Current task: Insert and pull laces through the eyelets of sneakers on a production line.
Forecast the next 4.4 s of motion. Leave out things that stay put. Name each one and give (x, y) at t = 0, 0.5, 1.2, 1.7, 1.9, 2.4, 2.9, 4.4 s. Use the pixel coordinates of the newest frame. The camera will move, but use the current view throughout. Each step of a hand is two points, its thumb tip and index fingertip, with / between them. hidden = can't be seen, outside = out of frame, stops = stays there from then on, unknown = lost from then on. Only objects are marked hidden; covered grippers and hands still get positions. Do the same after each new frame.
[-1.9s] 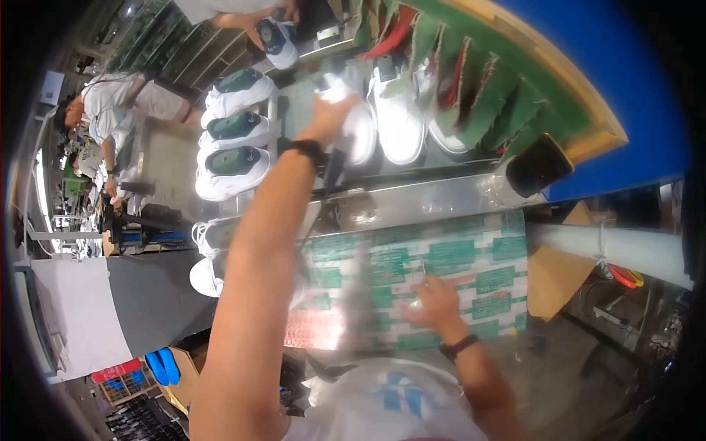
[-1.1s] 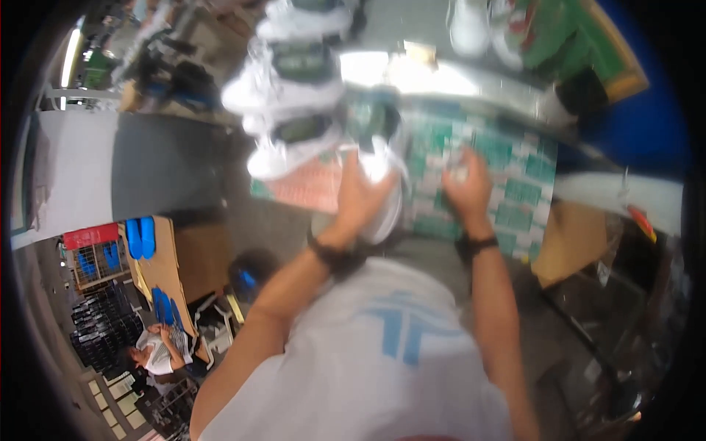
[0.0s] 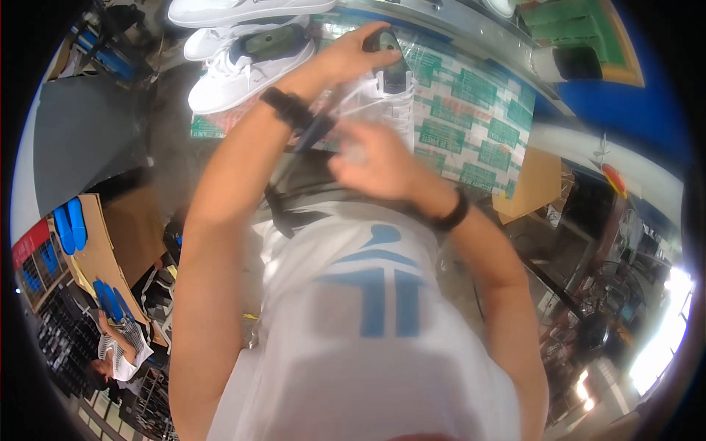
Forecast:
white sneaker with green insole: (381, 97) (383, 111) (376, 115) (363, 109) (366, 113) (367, 102) (367, 115) (368, 117)
lacing hook tool with pale handle: (353, 152) (425, 141) (417, 146) (485, 229) (421, 172) (354, 150) (385, 165) (406, 175)
left hand: (402, 54)/(389, 26) (415, 67)/(380, 27) (402, 72)/(395, 39) (388, 62)/(377, 29) (401, 70)/(384, 33) (394, 63)/(379, 32) (396, 64)/(383, 35) (391, 69)/(379, 34)
right hand: (335, 169)/(333, 129) (402, 149)/(419, 95) (408, 153)/(420, 103) (470, 241)/(476, 196) (401, 182)/(411, 120) (333, 157)/(346, 117) (372, 171)/(391, 115) (394, 181)/(409, 122)

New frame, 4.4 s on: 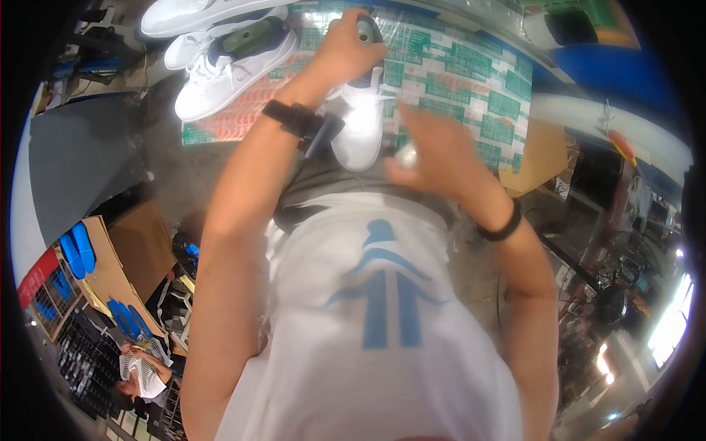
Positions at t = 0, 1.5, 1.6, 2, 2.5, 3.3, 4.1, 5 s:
white sneaker with green insole: (360, 101) (353, 103) (352, 106) (353, 94) (341, 100) outside hidden hidden
lacing hook tool with pale handle: (406, 155) (382, 188) (380, 191) (382, 172) (364, 142) (421, 95) (425, 104) (413, 99)
left hand: (376, 49)/(359, 15) (374, 49)/(342, 33) (372, 50)/(339, 34) (368, 38)/(338, 23) (340, 80)/(314, 61) outside unknown
right hand: (394, 164)/(402, 100) (367, 187)/(380, 125) (366, 191)/(379, 129) (364, 177)/(377, 114) (345, 152)/(364, 115) (413, 94)/(426, 77) (415, 102)/(427, 91) (404, 96)/(417, 85)

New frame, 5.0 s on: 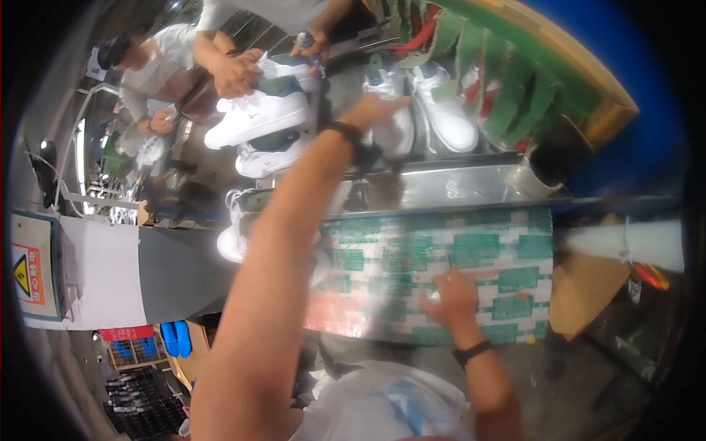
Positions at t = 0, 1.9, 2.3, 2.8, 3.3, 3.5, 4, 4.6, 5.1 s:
white sneaker with green insole: (388, 110) (384, 294) (394, 294) (400, 294) (391, 298) (398, 291) (399, 290) (401, 292) (402, 297)
lacing hook tool with pale handle: (434, 295) (377, 322) (400, 342) (401, 372) (446, 356) (438, 372) (381, 340) (392, 347) (403, 347)
left hand: (407, 101)/(383, 106) (377, 264)/(375, 226) (392, 262)/(386, 221) (397, 249)/(390, 225) (378, 251)/(374, 230) (387, 240)/(373, 220) (388, 238)/(374, 221) (388, 240)/(377, 222) (395, 247)/(388, 227)
right hand: (426, 293)/(436, 282) (361, 333)/(366, 299) (385, 353)/(389, 320) (391, 373)/(393, 330) (434, 356)/(445, 316) (427, 374)/(432, 336) (368, 344)/(367, 307) (388, 348)/(382, 309) (398, 348)/(394, 308)

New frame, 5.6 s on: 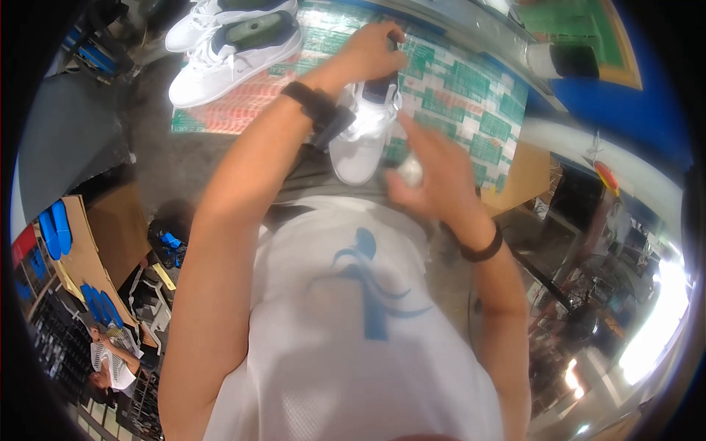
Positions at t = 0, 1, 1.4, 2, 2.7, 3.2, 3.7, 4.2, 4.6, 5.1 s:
white sneaker with green insole: (366, 116) (367, 118) (359, 118) (361, 113) (358, 101) (354, 103) (357, 113) stops
lacing hook tool with pale handle: (410, 170) (422, 152) (435, 227) (414, 206) (364, 189) (380, 188) (389, 189) (381, 187) (387, 179) (372, 149)
left hand: (400, 58)/(398, 42) (398, 57)/(397, 41) (378, 53)/(376, 39) (384, 50)/(377, 36) (380, 46)/(373, 32) (375, 42)/(371, 32) (375, 48)/(371, 36) (376, 48)/(372, 36) (373, 51)/(369, 40) (374, 72)/(341, 41)
right hand: (386, 172)/(401, 113) (402, 162)/(407, 116) (417, 228)/(427, 170) (394, 207)/(407, 150) (346, 191)/(364, 136) (358, 192)/(373, 137) (370, 187)/(395, 136) (365, 190)/(383, 133) (373, 186)/(385, 131) (363, 149)/(374, 129)

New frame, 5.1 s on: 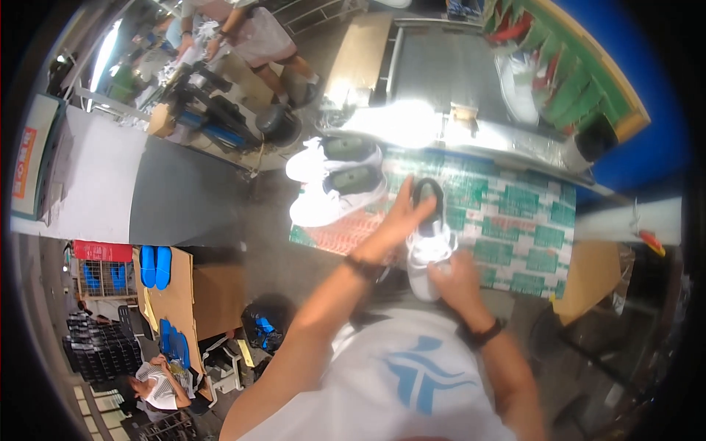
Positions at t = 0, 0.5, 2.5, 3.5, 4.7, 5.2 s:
white sneaker with green insole: (428, 237) (401, 229) (344, 49) stops
lacing hook tool with pale handle: (441, 268) (466, 228) (467, 218) (482, 224) (491, 231) (486, 228)
left hand: (435, 205)/(412, 178) (398, 232)/(381, 212) (70, 245)/(53, 236) (315, 151)/(289, 113) (325, 185)/(310, 157) (346, 154)/(325, 134)
right hand: (432, 268)/(443, 251) (456, 236)/(464, 213) (464, 211)/(473, 201) (479, 233)/(486, 211) (489, 241)/(498, 214) (411, 306)/(410, 296)

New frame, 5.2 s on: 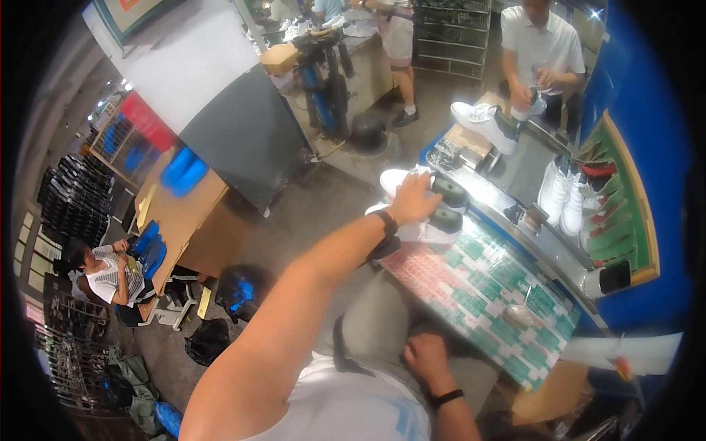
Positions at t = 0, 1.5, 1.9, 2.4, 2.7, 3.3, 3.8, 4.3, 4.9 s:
white sneaker with green insole: (554, 189) (554, 189) (554, 189) (554, 189) (554, 189) (557, 187) (566, 172) (475, 276) (469, 281)
lacing hook tool with pale handle: (518, 314) (518, 314) (518, 314) (530, 294) (527, 291) (532, 286) (520, 296) (513, 299) (511, 318)
left hand: (438, 200)/(428, 174) (425, 59)/(397, 38) (423, 174)/(424, 151) (394, 95)/(382, 69) (533, 162)/(522, 139) (550, 178)/(543, 172) (536, 167)/(534, 169) (473, 291)/(461, 251) (474, 267)/(474, 267)
right hand: (411, 348)/(414, 340) (431, 345)/(433, 342) (474, 317)/(486, 305) (489, 295)/(496, 282) (493, 311)/(500, 299) (490, 310)/(495, 301) (492, 310)/(497, 302) (500, 303)/(507, 293) (498, 322)/(519, 309)

